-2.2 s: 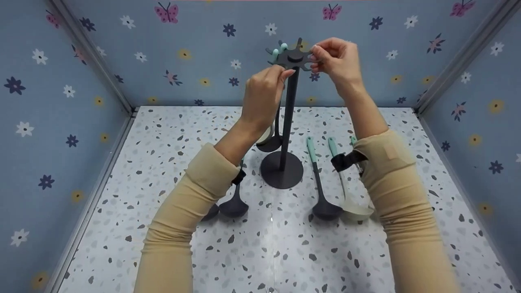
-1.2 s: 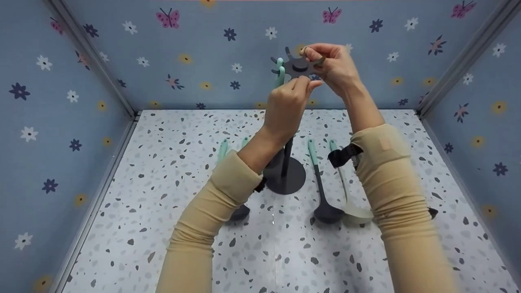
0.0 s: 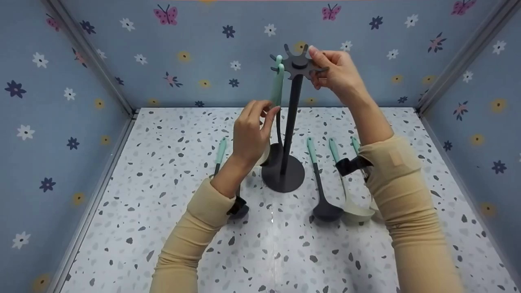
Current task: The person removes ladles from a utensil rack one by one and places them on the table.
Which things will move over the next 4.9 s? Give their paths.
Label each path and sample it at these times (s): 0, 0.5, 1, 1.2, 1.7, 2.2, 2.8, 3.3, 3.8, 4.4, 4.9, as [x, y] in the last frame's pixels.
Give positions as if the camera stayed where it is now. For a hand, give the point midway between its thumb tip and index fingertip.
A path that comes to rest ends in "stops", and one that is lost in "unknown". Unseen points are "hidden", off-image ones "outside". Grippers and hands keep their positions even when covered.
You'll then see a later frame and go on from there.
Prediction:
cream ladle with mint handle: [273, 110] [273, 110] [273, 110] [271, 114] [270, 114] [268, 112] [251, 114] [221, 119] [203, 134] [190, 154] [191, 168]
left hand: [270, 105] [260, 116] [262, 124] [265, 126] [265, 124] [261, 125] [249, 127] [220, 131] [199, 144] [183, 163] [182, 172]

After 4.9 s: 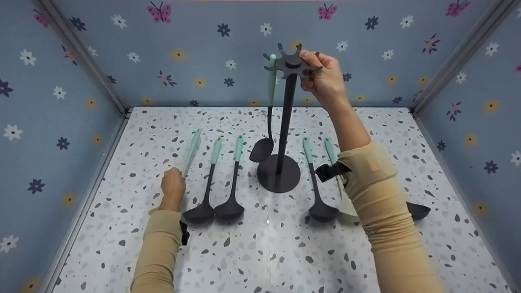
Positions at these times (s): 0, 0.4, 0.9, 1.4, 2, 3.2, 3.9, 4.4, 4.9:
black ladle with mint handle: [269, 112] [269, 112] [269, 112] [269, 112] [269, 112] [270, 114] [270, 115] [265, 112] [245, 107]
left hand: [176, 173] [176, 173] [177, 176] [184, 164] [215, 142] [267, 123] [270, 128] [264, 124] [246, 120]

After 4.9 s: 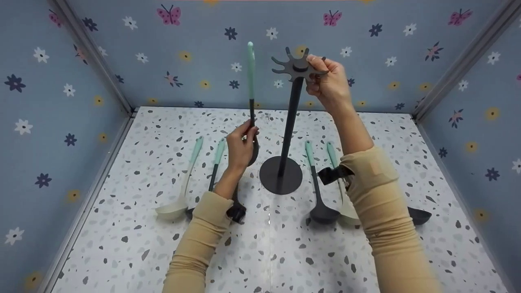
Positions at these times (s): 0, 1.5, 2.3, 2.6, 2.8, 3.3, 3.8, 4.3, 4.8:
black ladle with mint handle: [252, 106] [180, 134] [162, 157] [161, 165] [161, 169] [162, 173] [163, 174] [164, 174] hidden
left hand: [250, 121] [174, 142] [152, 165] [149, 169] [149, 171] [151, 176] stops

